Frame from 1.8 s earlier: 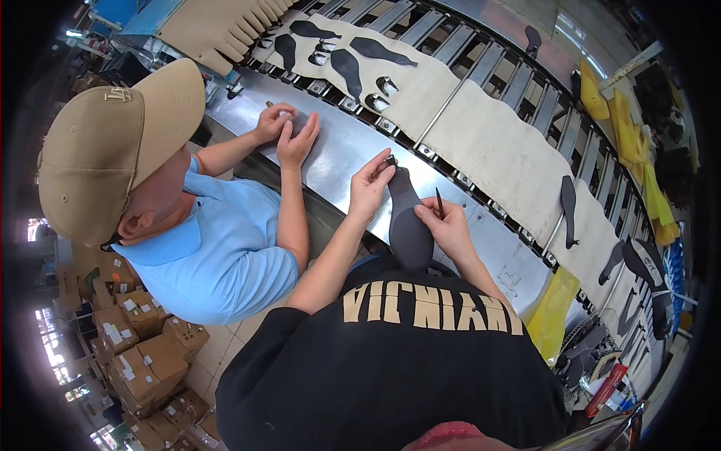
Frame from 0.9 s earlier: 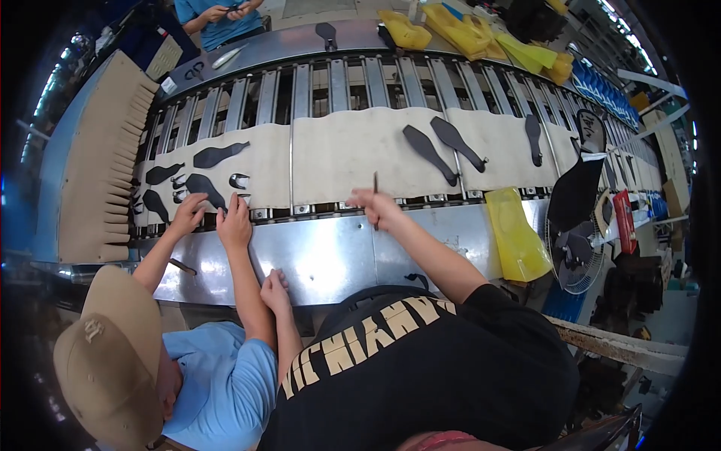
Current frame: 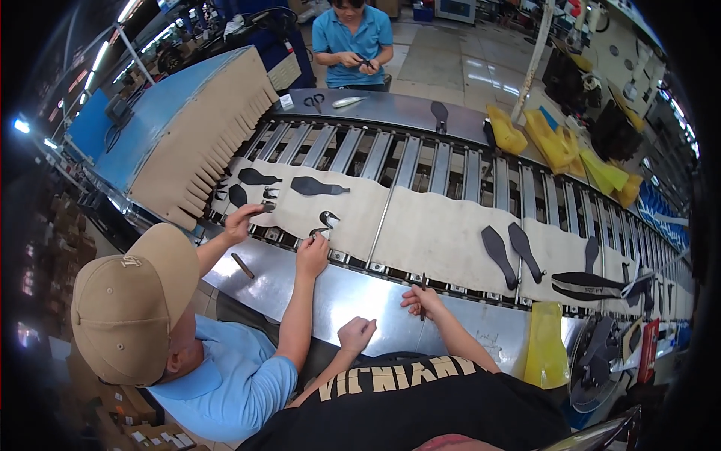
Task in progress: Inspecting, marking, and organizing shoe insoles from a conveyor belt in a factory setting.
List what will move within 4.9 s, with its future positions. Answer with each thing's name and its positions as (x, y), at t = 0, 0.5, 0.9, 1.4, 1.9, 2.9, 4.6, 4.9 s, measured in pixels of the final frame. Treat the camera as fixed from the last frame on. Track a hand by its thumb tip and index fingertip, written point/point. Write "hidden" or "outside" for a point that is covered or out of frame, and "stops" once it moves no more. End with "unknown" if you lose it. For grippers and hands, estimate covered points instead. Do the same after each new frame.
left hand: (375, 322)/(368, 329) (375, 321)/(368, 327) (373, 323)/(367, 328) (374, 319)/(368, 326) (373, 321)/(367, 327) (325, 301)/(300, 286) (375, 326)/(363, 305) (376, 325)/(365, 303)

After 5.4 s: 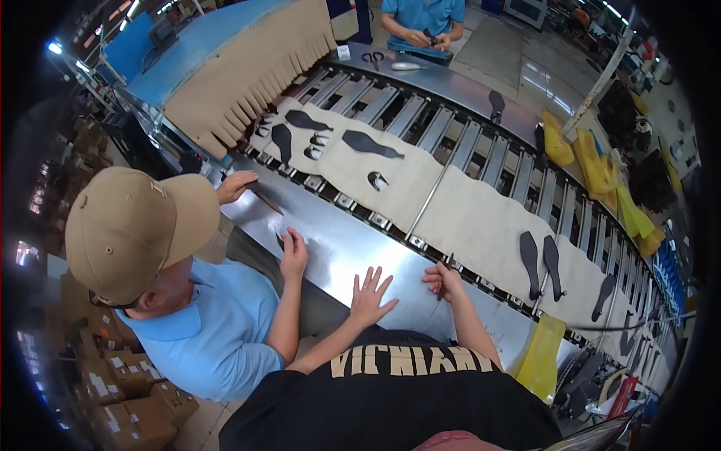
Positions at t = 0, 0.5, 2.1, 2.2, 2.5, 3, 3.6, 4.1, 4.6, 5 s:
slim dark pen-like tool: (445, 276) (440, 275) (438, 275) (437, 275) (437, 275) (437, 275) (436, 275) (435, 274) (445, 265) (545, 288)

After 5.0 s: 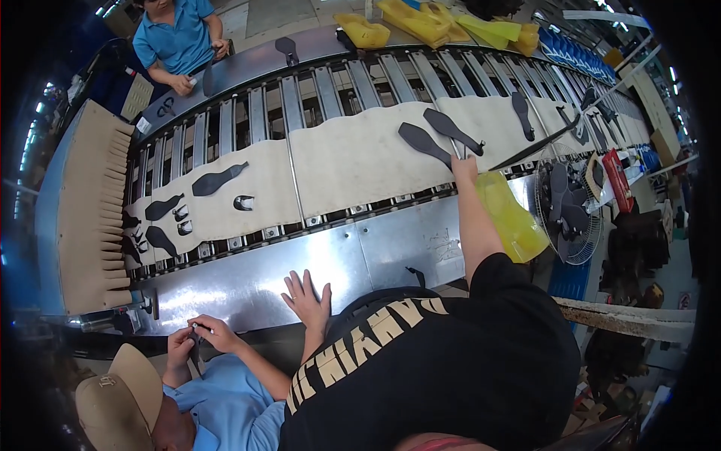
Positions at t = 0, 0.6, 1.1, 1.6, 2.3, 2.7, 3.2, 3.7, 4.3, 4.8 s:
dark shoe sole with heel: (426, 144) (350, 164) (254, 317) (254, 322) (253, 322) (253, 319) (263, 305) (257, 304) (272, 195) (378, 139)
slim dark pen-like tool: (463, 156) (399, 156) (254, 243) (232, 262) (229, 267) (231, 256) (252, 252) (270, 268) (327, 190) (375, 216)
left hand: (327, 287)/(306, 273) (308, 263)/(291, 248) (254, 272)/(240, 258) (246, 289)/(231, 283) (243, 291)/(230, 285) (240, 287)/(233, 277) (256, 275)/(254, 265) (273, 285)/(274, 274) (247, 275)/(229, 266) (320, 280)/(316, 273)
right hand: (457, 155)/(477, 155) (390, 152)/(390, 146) (245, 254)/(239, 247) (234, 280)/(228, 274) (235, 283)/(226, 277) (235, 275)/(228, 270) (251, 265)/(241, 258) (276, 279)/(272, 269) (317, 199)/(321, 197) (370, 206)/(370, 220)

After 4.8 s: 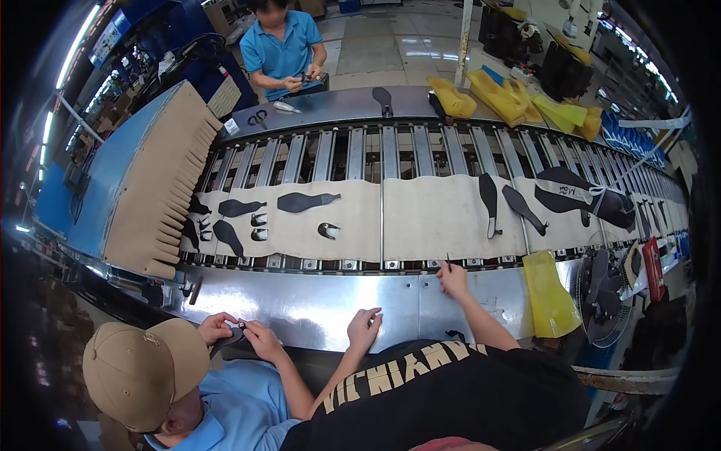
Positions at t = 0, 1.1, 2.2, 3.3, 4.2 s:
slim dark pen-like tool: (445, 273) (420, 294) (395, 287) stops
right hand: (442, 263)/(439, 276) (413, 296)/(411, 282) (392, 290)/(384, 281) stops

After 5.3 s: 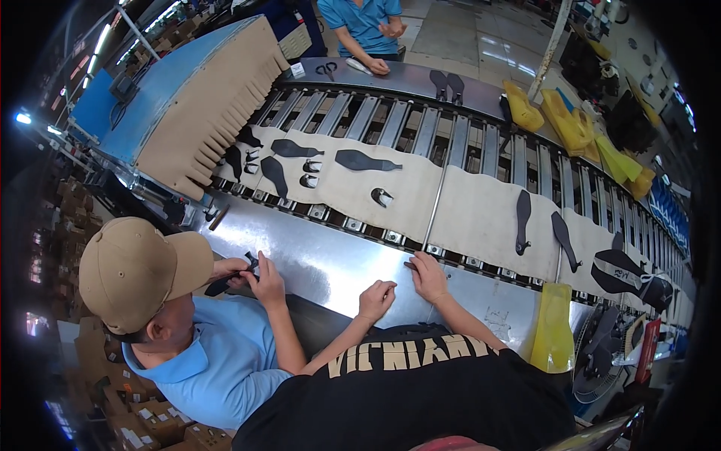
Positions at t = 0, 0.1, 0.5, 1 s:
slim dark pen-like tool: (424, 271) (424, 271) (414, 273) (364, 266)
left hand: (393, 288)/(395, 285) (393, 288)/(395, 283) (383, 276)/(388, 273) (347, 283)/(354, 279)
right hand: (416, 270)/(415, 259) (415, 270)/(414, 259) (406, 261)/(402, 259) (369, 249)/(362, 251)

